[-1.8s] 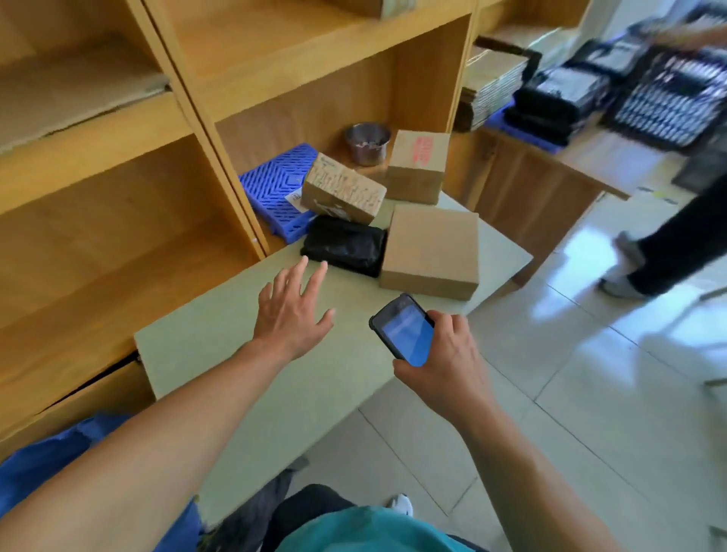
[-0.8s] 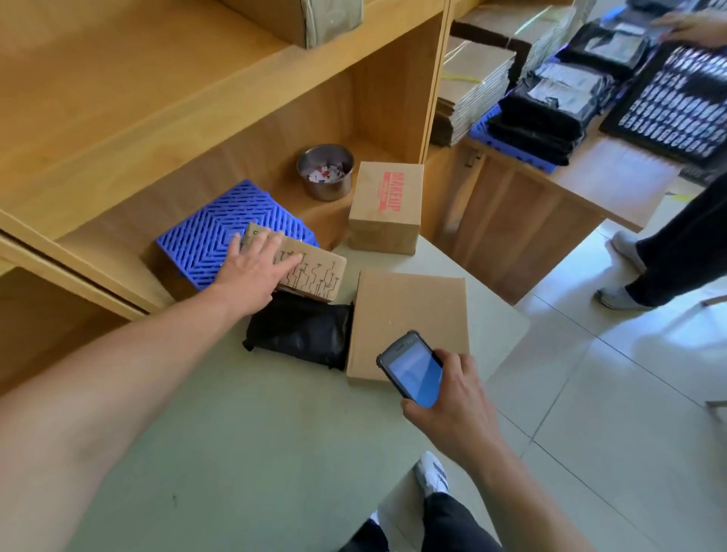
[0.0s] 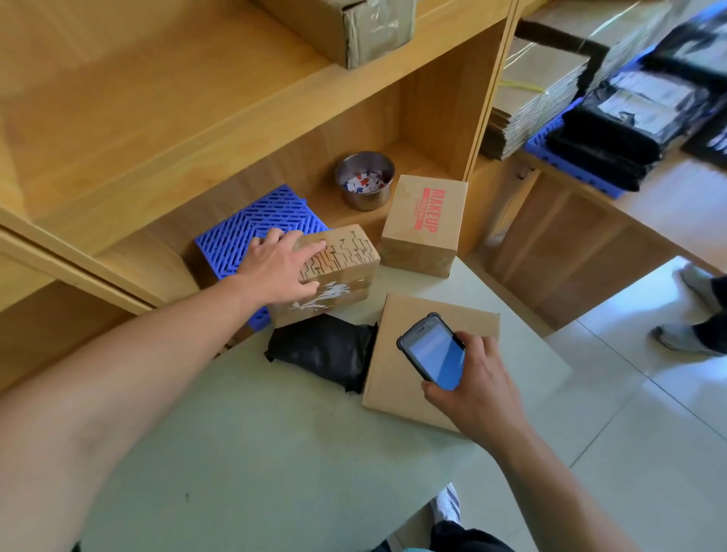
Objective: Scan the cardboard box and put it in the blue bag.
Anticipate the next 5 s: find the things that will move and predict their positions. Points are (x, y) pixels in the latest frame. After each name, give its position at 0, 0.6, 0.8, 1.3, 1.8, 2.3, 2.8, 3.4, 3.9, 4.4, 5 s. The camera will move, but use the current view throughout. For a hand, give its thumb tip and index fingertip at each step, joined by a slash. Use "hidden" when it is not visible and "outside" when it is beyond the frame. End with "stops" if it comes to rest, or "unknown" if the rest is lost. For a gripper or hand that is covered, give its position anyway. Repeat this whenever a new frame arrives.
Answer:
black handheld scanner: (434, 352) (443, 367) (471, 377) (513, 390) (479, 393) (456, 397) (461, 404) (403, 434) outside outside outside
cardboard box with black printed pattern: (324, 273) (339, 321) (378, 335) (406, 363) (398, 359) (384, 386) (388, 384) (321, 394) outside outside outside
left hand: (318, 284)/(322, 241) (280, 352)/(322, 294) (319, 366)/(360, 322) (339, 396)/(380, 373) (408, 452)/(436, 406) (365, 451)/(346, 397) (390, 470)/(362, 378) (317, 502)/(267, 413) outside outside outside
right hand: (423, 383)/(456, 334) (437, 405)/(465, 345) (464, 412)/(493, 354) (505, 428)/(533, 370) (477, 431)/(496, 372) (457, 434)/(470, 372) (464, 440)/(476, 381) (407, 475)/(421, 409) outside outside outside

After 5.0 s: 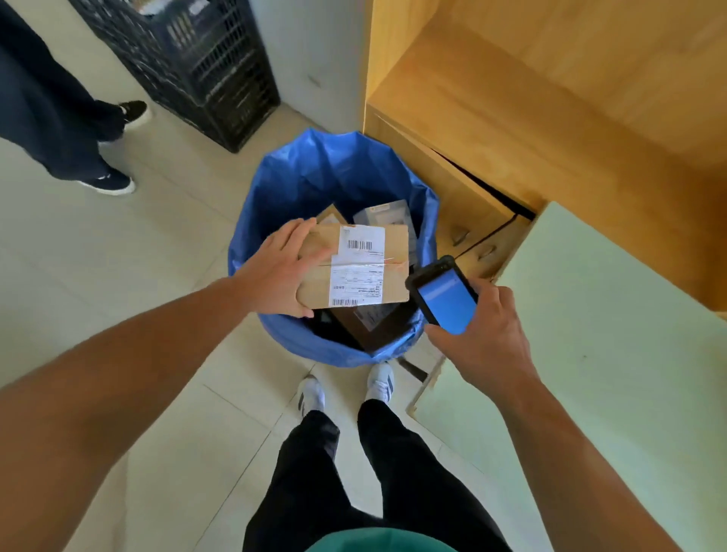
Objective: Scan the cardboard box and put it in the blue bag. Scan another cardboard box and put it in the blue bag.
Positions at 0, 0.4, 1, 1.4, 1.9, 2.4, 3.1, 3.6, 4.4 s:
black handheld scanner: (443, 296) (419, 293) (405, 318) (540, 451) outside outside outside outside outside
cardboard box with black printed pattern: (352, 266) (341, 322) (336, 316) (336, 316) hidden hidden hidden hidden hidden
left hand: (305, 322)/(330, 252) (284, 342)/(333, 314) (312, 294)/(341, 262) (445, 354)/(497, 315) outside outside outside outside outside
right hand: (431, 324)/(468, 282) (405, 320)/(442, 282) (383, 351)/(438, 310) (497, 481)/(583, 449) outside outside outside outside outside

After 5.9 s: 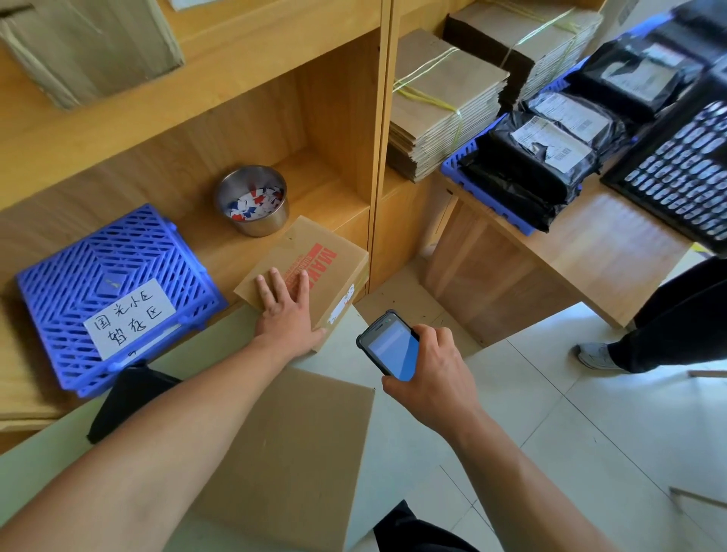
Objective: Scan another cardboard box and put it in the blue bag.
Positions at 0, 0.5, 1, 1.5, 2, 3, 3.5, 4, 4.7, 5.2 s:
black handheld scanner: (391, 347) (366, 331) (365, 343) (390, 338) (376, 350) outside outside outside outside outside
cardboard box with red MAKEUP lettering: (307, 279) (314, 284) (307, 293) (276, 275) (247, 290) outside outside outside outside outside
left hand: (325, 328)/(297, 269) (283, 309)/(273, 270) (321, 340)/(278, 276) (280, 337)/(229, 265) (248, 370)/(181, 298) outside unknown
right hand: (384, 378)/(412, 331) (360, 363)/(387, 314) (360, 375)/(386, 324) (382, 368)/(412, 327) (368, 381)/(398, 347) outside outside outside outside outside

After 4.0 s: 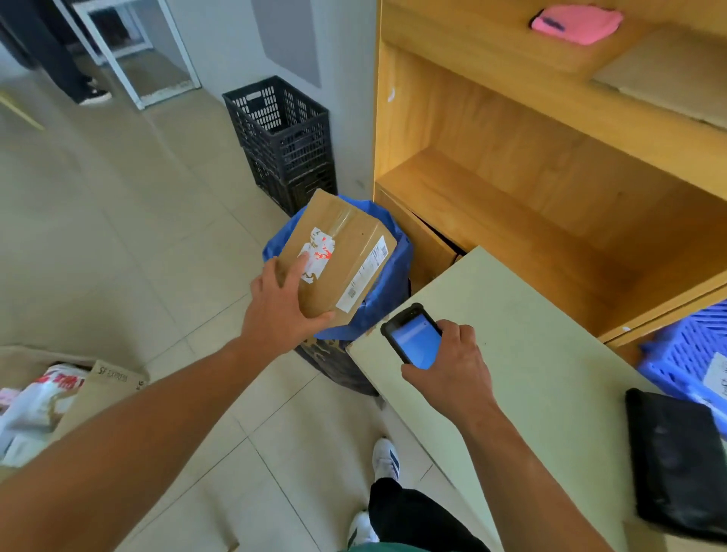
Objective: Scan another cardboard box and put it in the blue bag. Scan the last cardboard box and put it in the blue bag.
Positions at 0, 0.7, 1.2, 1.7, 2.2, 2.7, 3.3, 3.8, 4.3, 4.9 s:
black handheld scanner: (415, 338) (391, 261) (366, 263) (370, 266) (356, 258) (319, 209) (308, 189) (403, 266) (584, 442) outside
cardboard box with red MAKEUP lettering: (335, 257) (309, 203) (330, 229) (321, 269) (317, 272) (324, 273) stops
left hand: (338, 317)/(305, 255) (313, 241)/(282, 196) (311, 260)/(314, 220) (287, 271)/(318, 259) (297, 269)/(315, 251) (273, 221)/(284, 197) (252, 188)/(260, 149) (345, 252)/(354, 207) (485, 372)/(515, 320) outside
right hand: (407, 366)/(436, 328) (383, 278)/(409, 255) (353, 276)/(380, 259) (358, 277)/(381, 262) (343, 270)/(371, 253) (306, 223)/(338, 201) (297, 212)/(333, 179) (387, 294)/(433, 254) (545, 472)/(634, 449) outside

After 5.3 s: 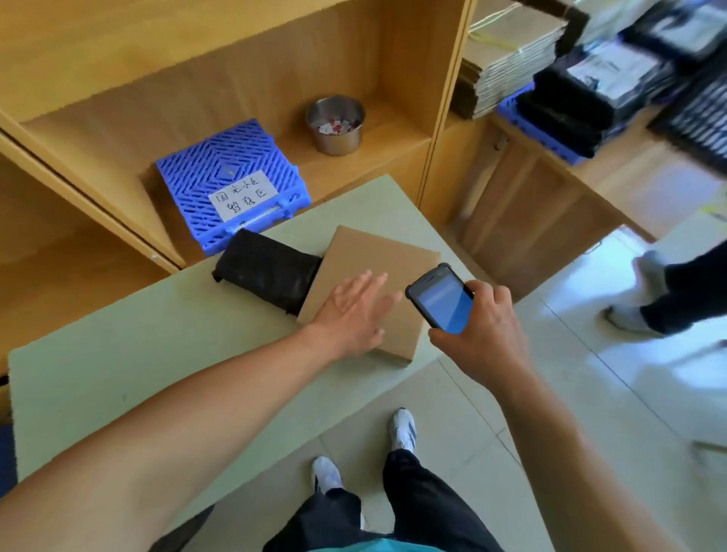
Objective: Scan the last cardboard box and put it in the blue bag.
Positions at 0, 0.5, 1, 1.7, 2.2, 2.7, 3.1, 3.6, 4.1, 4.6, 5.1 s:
black handheld scanner: (442, 299) (498, 324) (489, 308) (464, 258) (403, 236) (383, 238) (400, 259) (392, 260) (235, 282) outside outside
large flat plain cardboard box: (369, 290) (365, 289) (364, 276) (355, 230) (320, 216) (303, 209) (292, 216) (285, 220) (134, 274) outside outside
left hand: (380, 326)/(395, 290) (395, 354)/(416, 331) (409, 327)/(415, 324) (384, 221)/(382, 198) (310, 200)/(357, 158) (297, 207)/(287, 190) (268, 208)/(271, 176) (251, 203)/(259, 175) (59, 288)/(66, 249) outside outside
right hand: (429, 330)/(464, 287) (485, 348)/(520, 319) (475, 333)/(513, 301) (449, 287)/(486, 249) (392, 267)/(424, 222) (377, 269)/(402, 224) (392, 283)/(418, 254) (385, 286)/(410, 254) (237, 316)/(254, 260) outside outside

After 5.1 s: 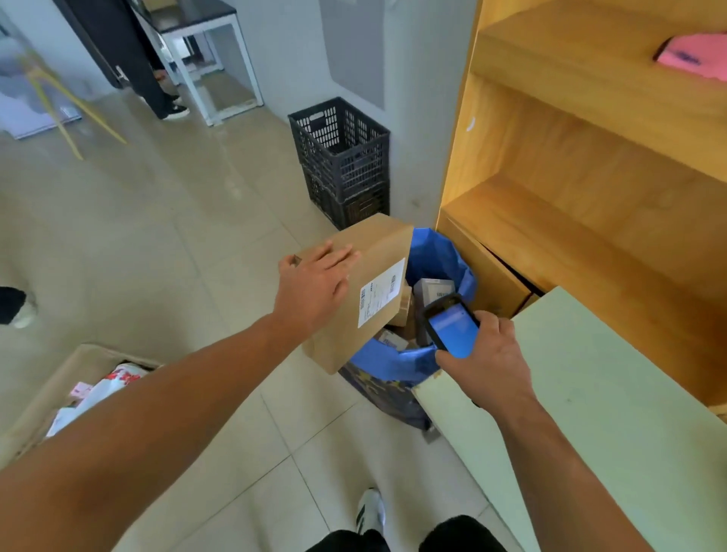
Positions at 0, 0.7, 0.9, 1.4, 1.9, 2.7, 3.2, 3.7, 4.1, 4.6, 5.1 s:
black handheld scanner: (452, 328) (458, 263) (458, 263) (452, 261) (455, 267) (458, 270) (459, 276) (476, 276) (470, 281) (525, 336) outside
large flat plain cardboard box: (356, 291) (386, 228) (400, 226) (413, 260) (425, 272) (426, 316) (432, 328) (433, 305) (436, 312) stops
left hand: (339, 275)/(353, 256) (372, 224)/(386, 212) (388, 223)/(401, 214) (390, 235)/(395, 233) (407, 254)/(403, 249) (405, 325)/(411, 307) (415, 337)/(421, 316) (416, 307)/(416, 287) (405, 290)/(407, 268) (433, 291)/(452, 260) (658, 502)/outside
right hand: (436, 353)/(478, 317) (447, 278)/(480, 257) (446, 276)/(478, 259) (440, 271)/(470, 258) (443, 278)/(472, 263) (447, 283)/(474, 268) (448, 290)/(475, 272) (461, 287)/(495, 274) (452, 289)/(491, 281) (496, 343)/(555, 344) outside

